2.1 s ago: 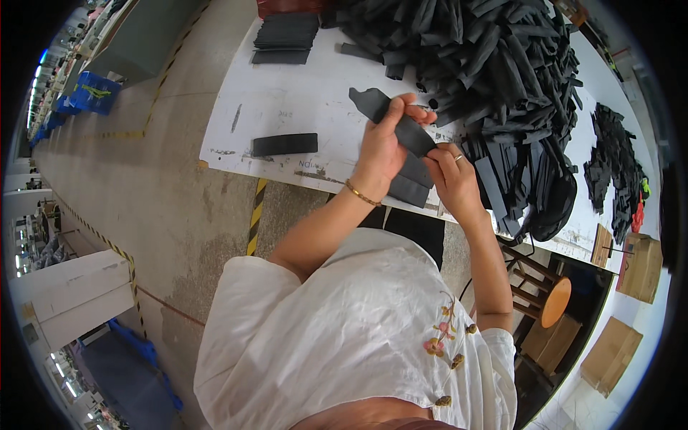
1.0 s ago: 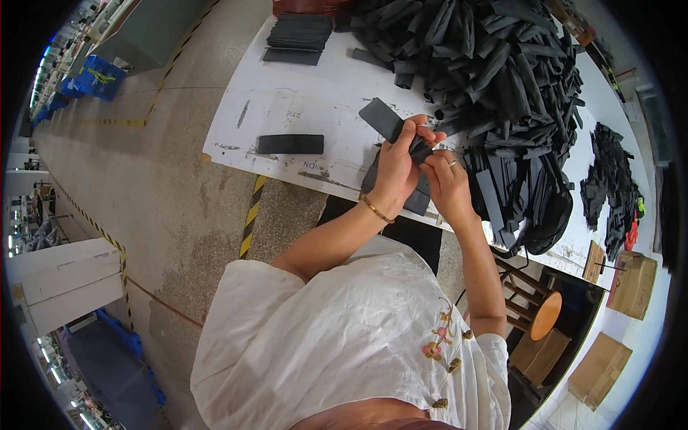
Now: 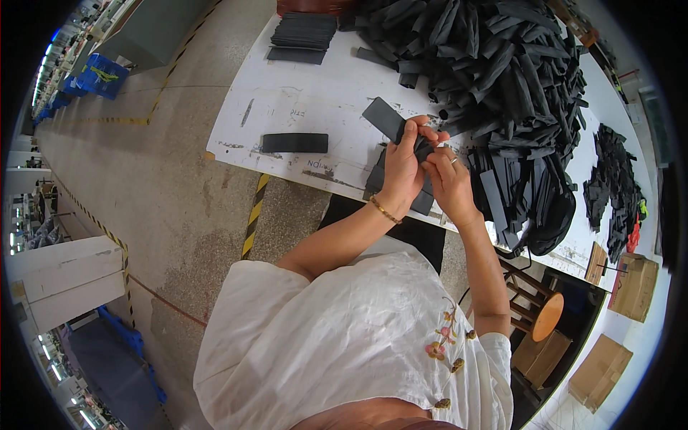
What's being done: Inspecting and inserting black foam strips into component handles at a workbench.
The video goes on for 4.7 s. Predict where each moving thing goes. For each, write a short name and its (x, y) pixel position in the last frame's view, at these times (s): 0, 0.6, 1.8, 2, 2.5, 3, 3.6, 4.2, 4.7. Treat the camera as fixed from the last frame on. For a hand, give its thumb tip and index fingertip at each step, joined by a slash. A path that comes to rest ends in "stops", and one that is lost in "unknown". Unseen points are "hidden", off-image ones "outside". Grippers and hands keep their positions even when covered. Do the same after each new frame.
dark grey fabric handle sleeve: (398, 129) (357, 103) (403, 132) (406, 138) (405, 163) (447, 182) (413, 170) stops
dark grey fabric handle sleeve: hidden hidden hidden hidden hidden hidden hidden (438, 127) (396, 110)
black foam strip: (493, 200) (493, 200) (493, 200) (493, 200) (493, 200) (493, 200) (493, 200) (505, 193) (459, 174)
left hand: (409, 121)/(425, 121) (354, 82)/(376, 74) (385, 120)/(385, 123) (386, 125)/(390, 126) (382, 138)/(386, 139) (412, 131)/(408, 128) (444, 109)/(440, 108) (446, 122)/(441, 128) (401, 117)/(408, 113)
right hand: (429, 163)/(431, 159) (442, 148)/(446, 150) (437, 159)/(437, 145) (434, 155)/(428, 155) (432, 172)/(431, 170) (479, 184)/(484, 187) (435, 191)/(440, 192) (489, 203)/(491, 200) (455, 180)/(471, 169)

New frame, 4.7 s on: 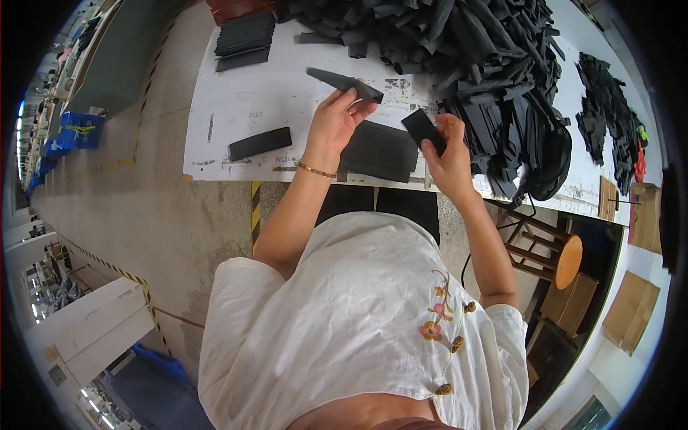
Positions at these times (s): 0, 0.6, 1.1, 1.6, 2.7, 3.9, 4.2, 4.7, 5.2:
dark grey fabric handle sleeve: (346, 84) (361, 107) (371, 98) (344, 94) (346, 94) (327, 101) (338, 102) (341, 100) (343, 97)
black foam strip: (426, 132) (389, 141) (377, 151) (401, 136) (386, 111) hidden hidden hidden hidden
left hand: (352, 90)/(359, 83) (354, 107)/(368, 88) (359, 115)/(367, 121) (347, 104)/(359, 98) (351, 99)/(360, 95) (346, 88)/(364, 93) (359, 93)/(377, 90) (352, 85)/(371, 80) (350, 80)/(368, 74)
right hand: (426, 139)/(441, 123) (386, 164)/(398, 107) (379, 175)/(366, 136) (396, 153)/(402, 121) (403, 124)/(397, 118) (389, 144)/(391, 133) (389, 134)/(392, 130) (387, 127)/(393, 122) (389, 128)/(394, 121)

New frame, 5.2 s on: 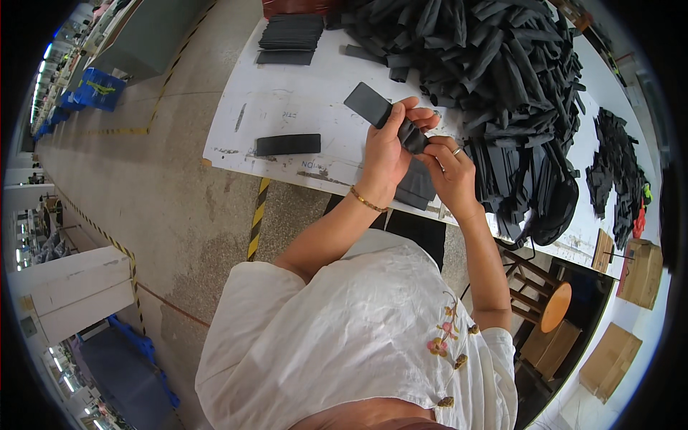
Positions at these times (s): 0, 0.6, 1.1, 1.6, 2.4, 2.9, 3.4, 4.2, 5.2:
dark grey fabric handle sleeve: (386, 118) (379, 113) (384, 128) (398, 131) (405, 174) stops
dark grey fabric handle sleeve: hidden hidden hidden hidden hidden hidden hidden (406, 58) (410, 108)
black foam strip: hidden hidden hidden hidden hidden hidden hidden (506, 159) (459, 126)
left hand: (397, 104)/(413, 101) (382, 95)/(405, 89) (356, 103)/(364, 101) (366, 100)/(374, 100) (379, 164)/(375, 149) (367, 120)/(365, 112) (391, 27)/(389, 28) (405, 52)/(401, 56) (400, 98)/(404, 100)
right hand: (422, 156)/(428, 151) (418, 136)/(421, 139) (419, 143)/(427, 142) (434, 138)/(432, 137) (433, 183)/(439, 182) (472, 176)/(484, 169) (488, 168)/(505, 163) (494, 168)/(501, 164) (433, 130)/(436, 124)

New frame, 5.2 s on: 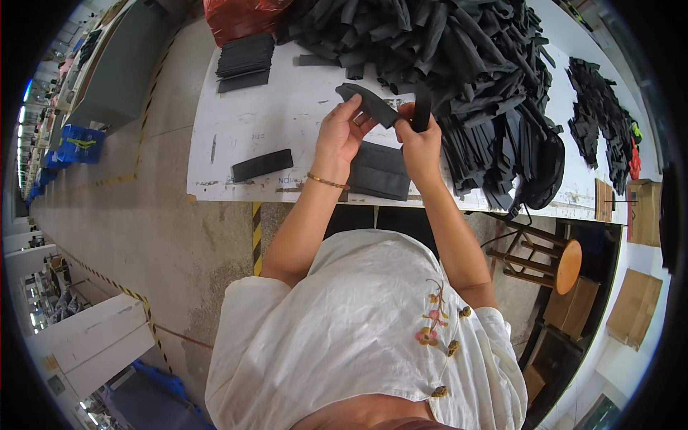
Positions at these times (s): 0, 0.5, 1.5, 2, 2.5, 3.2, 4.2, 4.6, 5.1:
dark grey fabric handle sleeve: (369, 103) (356, 107) (340, 109) (359, 117) (345, 114) (352, 113) (338, 112) (347, 115) (348, 119)
black foam strip: (421, 110) (422, 121) (400, 133) (400, 128) (411, 140) (402, 134) hidden hidden hidden
left hand: (356, 96)/(362, 97) (359, 98)/(362, 97) (346, 99)/(351, 102) (369, 118)/(377, 114) (354, 104)/(360, 107) (363, 107)/(369, 103) (359, 105)/(378, 105) (349, 99)/(369, 95) (356, 105)/(374, 100)
right hand: (395, 119)/(398, 112) (401, 118)/(397, 117) (403, 144)/(409, 124) (403, 145)/(414, 139) (412, 150)/(414, 134) (409, 144)/(407, 132) (389, 155)/(394, 142) (392, 149)/(397, 144) (388, 147)/(392, 142)

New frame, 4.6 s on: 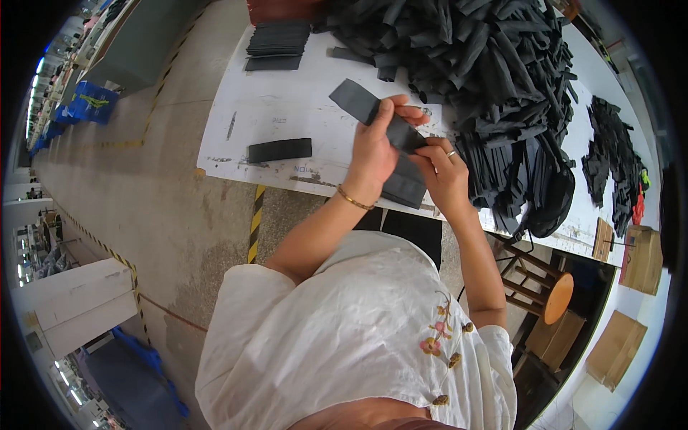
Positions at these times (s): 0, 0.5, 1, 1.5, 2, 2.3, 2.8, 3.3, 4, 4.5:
dark grey fabric handle sleeve: (377, 115) (378, 119) (377, 117) (359, 106) (376, 114) (376, 119) (388, 127) (384, 129) (393, 138) (396, 146)
left hand: (384, 100)/(403, 100) (389, 107)/(407, 106) (386, 104)/(405, 103) (362, 87)/(386, 84) (375, 95)/(397, 96) (380, 102)/(401, 101) (347, 103)/(356, 105) (352, 104)/(359, 105) (359, 122)/(358, 116) (364, 135)/(359, 123)
right hand: (415, 157)/(422, 153) (412, 154)/(417, 150) (410, 155)/(417, 147) (434, 127)/(433, 116) (397, 143)/(405, 131) (414, 138)/(415, 134) (426, 148)/(432, 146) (424, 147)/(430, 145) (422, 165)/(420, 157) (434, 156)/(432, 155)

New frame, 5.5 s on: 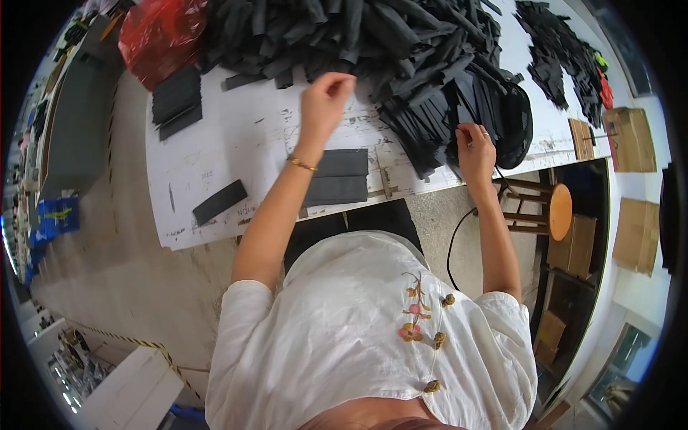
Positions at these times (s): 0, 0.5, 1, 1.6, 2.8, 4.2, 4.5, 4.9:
dark grey fabric handle sleeve: hidden (411, 56) (347, 85) (283, 120) (322, 135) (310, 147) (307, 141) (224, 132)
black foam strip: hidden hidden (455, 89) (357, 122) (347, 144) (350, 137) (337, 128) (274, 154)
black foam strip: hidden hidden hidden hidden hidden hidden (350, 134) (439, 103)
left hand: (350, 83)/(351, 81) (420, 76)/(415, 72) (340, 82)/(338, 82) (281, 125)/(292, 114) (341, 158)/(344, 145) (349, 165)/(348, 149) (339, 152)/(338, 136) (233, 120)/(247, 106)
right hand: (461, 130)/(462, 127) (472, 100)/(479, 97) (451, 107)/(453, 107) (356, 137)/(365, 123) (353, 165)/(357, 156) (363, 128)/(345, 133) (354, 131)/(339, 137) (447, 117)/(448, 109)

